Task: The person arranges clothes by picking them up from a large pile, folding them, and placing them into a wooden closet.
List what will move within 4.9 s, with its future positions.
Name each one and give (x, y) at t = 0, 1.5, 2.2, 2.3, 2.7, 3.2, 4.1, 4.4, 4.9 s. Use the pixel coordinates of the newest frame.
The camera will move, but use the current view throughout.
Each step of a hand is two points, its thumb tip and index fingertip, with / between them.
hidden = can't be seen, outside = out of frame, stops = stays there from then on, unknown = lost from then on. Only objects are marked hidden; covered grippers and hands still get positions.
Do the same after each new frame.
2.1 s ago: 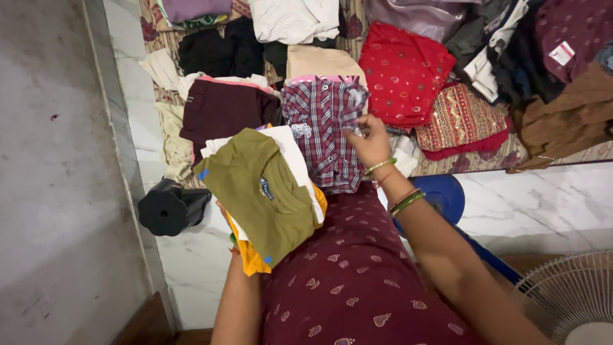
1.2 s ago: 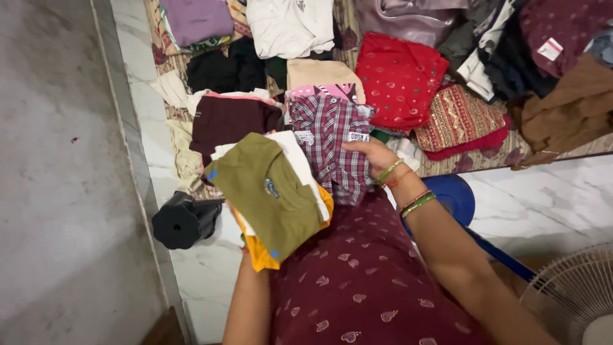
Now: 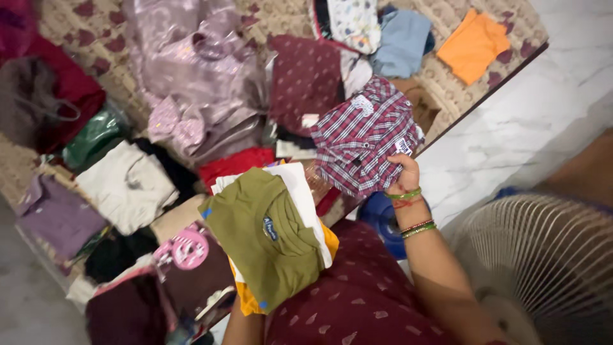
olive green and white folded T-shirts: (265, 235) (276, 184) (227, 277) (211, 285) (201, 265) (200, 264) (223, 243) (219, 251) (243, 236)
yellow T-shirt with purple lettering: (249, 299) (273, 247) (252, 324) (236, 335) (237, 300) (236, 297) (219, 255) (237, 294) (264, 292)
maroon plaid shirt: (367, 136) outside hidden hidden hidden hidden hidden hidden hidden
brown T-shirt with pink print: (196, 268) (196, 268) (196, 268) (196, 268) hidden hidden (195, 240) (193, 259) (218, 230)
left hand: (248, 230)/(266, 215) (254, 192)/(268, 175) (221, 306)/(225, 276) (210, 318)/(201, 285) (200, 299)/(191, 285) (207, 294)/(172, 296) (225, 287)/(186, 269) (206, 285)/(181, 273) (243, 279)/(206, 248)
right hand: (391, 156)/(383, 134) (296, 114)/(264, 137) (233, 272)/(232, 261) (218, 282)/(216, 261) (217, 265)/(226, 244) (218, 266)/(225, 247) (245, 248)/(247, 230) (238, 248)/(242, 228) (259, 238)/(258, 232)

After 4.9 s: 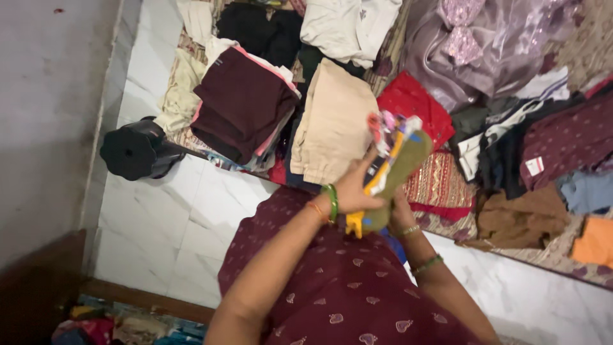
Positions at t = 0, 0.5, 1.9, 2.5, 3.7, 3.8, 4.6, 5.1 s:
olive green and white folded T-shirts: (397, 171) (421, 188) outside outside outside outside outside hidden
yellow T-shirt with purple lettering: (356, 220) (386, 245) (218, 334) outside outside outside outside outside
brown T-shirt with pink print: (378, 139) (370, 138) (225, 311) hidden hidden hidden outside outside
left hand: (381, 204)/(374, 146) (388, 207)/(377, 155) (171, 324)/(172, 304) outside outside outside outside outside
right hand: (394, 183)/(382, 172) (440, 181)/(405, 176) (217, 250)/(216, 256) (78, 339)/(95, 313) outside outside outside outside

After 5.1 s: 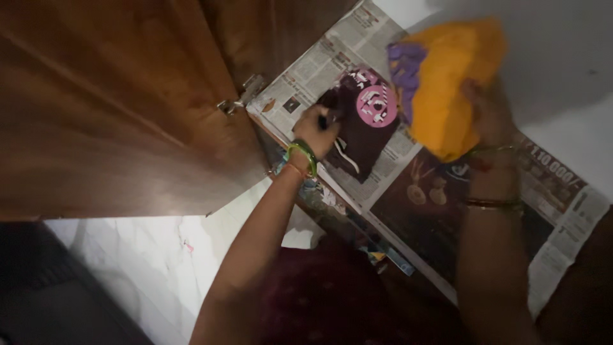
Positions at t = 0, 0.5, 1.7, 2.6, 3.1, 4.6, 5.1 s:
olive green and white folded T-shirts: hidden hidden (498, 31) (281, 157) hidden hidden hidden
yellow T-shirt with purple lettering: (450, 86) (477, 143) (460, 89) (282, 198) hidden hidden hidden
brown T-shirt with pink print: (359, 120) (363, 123) (237, 98) (220, 254) outside outside outside
left hand: (337, 123)/(328, 112) (352, 111)/(354, 74) (220, 105)/(198, 84) (176, 294)/(162, 282) outside outside outside
right hand: (468, 84)/(469, 61) (503, 149)/(494, 131) (459, 109)/(493, 63) (214, 283)/(190, 237) outside outside outside

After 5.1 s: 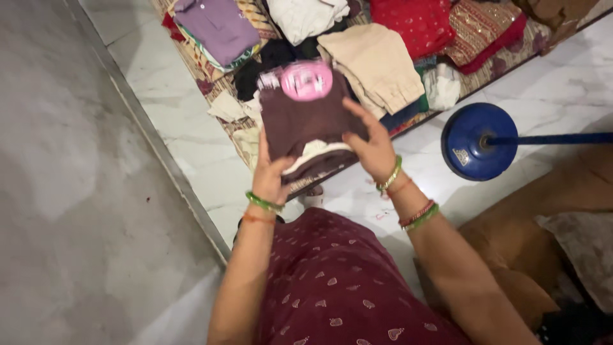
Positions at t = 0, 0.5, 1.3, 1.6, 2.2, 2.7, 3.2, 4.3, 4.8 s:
brown T-shirt with pink print: (306, 120) (300, 173) (417, 157) (456, 115) (486, 84) (482, 35) (482, 35) hidden hidden
left hand: (293, 162)/(272, 119) (286, 194)/(268, 165) (416, 167)/(401, 123) (470, 125)/(450, 85) (495, 77)/(472, 55) (463, 87)/(448, 61) (442, 138)/(452, 106) outside outside
right hand: (346, 137)/(346, 103) (328, 187)/(320, 145) (457, 174)/(464, 136) (498, 134)/(503, 100) (519, 72)/(538, 48) (478, 100)/(489, 85) (435, 148)/(452, 126) outside outside

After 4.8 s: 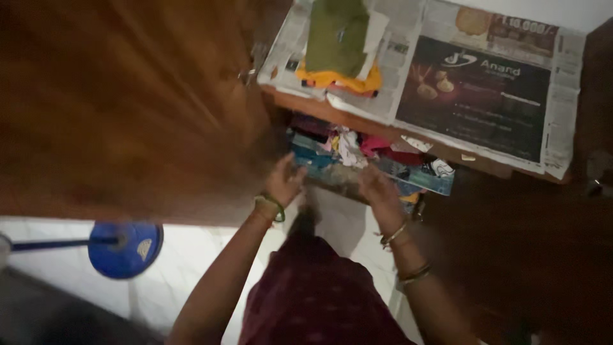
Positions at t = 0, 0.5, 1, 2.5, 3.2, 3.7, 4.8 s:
olive green and white folded T-shirts: (338, 36) (338, 41) (339, 15) outside outside outside outside
yellow T-shirt with purple lettering: (337, 80) (338, 86) (339, 39) outside outside outside outside
left hand: (305, 170)/(293, 152) (325, 57)/(309, 47) (335, 18)/(327, 14) (334, 37)/(319, 18) (326, 40)/(304, 21) (325, 35)/(312, 14) outside
right hand: (366, 180)/(364, 171) (353, 55)/(380, 56) (355, 29)/(350, 32) outside (309, 19)/outside outside outside

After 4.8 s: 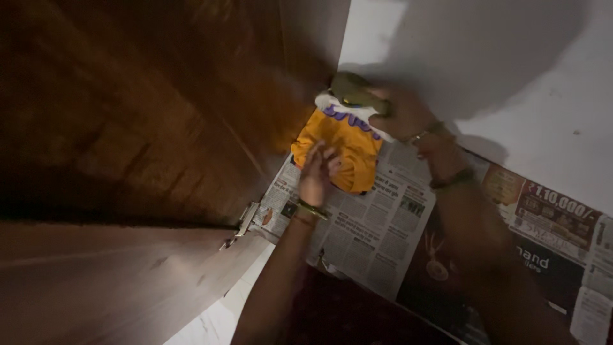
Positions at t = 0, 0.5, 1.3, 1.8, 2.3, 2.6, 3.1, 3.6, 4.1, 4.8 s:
olive green and white folded T-shirts: (354, 96) (325, 188) (334, 208) (339, 215) (348, 207) (348, 205) (359, 209) (348, 114) (346, 115) (339, 117)
left hand: (317, 147)/(325, 137) (301, 167)/(322, 155) (302, 199)/(321, 187) (309, 206)/(325, 191) (330, 221)/(329, 195) (325, 207)/(323, 179) (339, 229)/(336, 191) (325, 131)/(318, 115) (325, 132)/(303, 122) (332, 151)/(310, 132)
right hand: (371, 126)/(363, 96) (337, 191)/(348, 147) (341, 192)/(341, 177) (349, 183)/(359, 165) (361, 203)/(373, 192) (366, 213)/(365, 184) (372, 202)/(374, 173) (355, 116)/(355, 104) (352, 122)/(382, 101) (342, 106)/(366, 88)

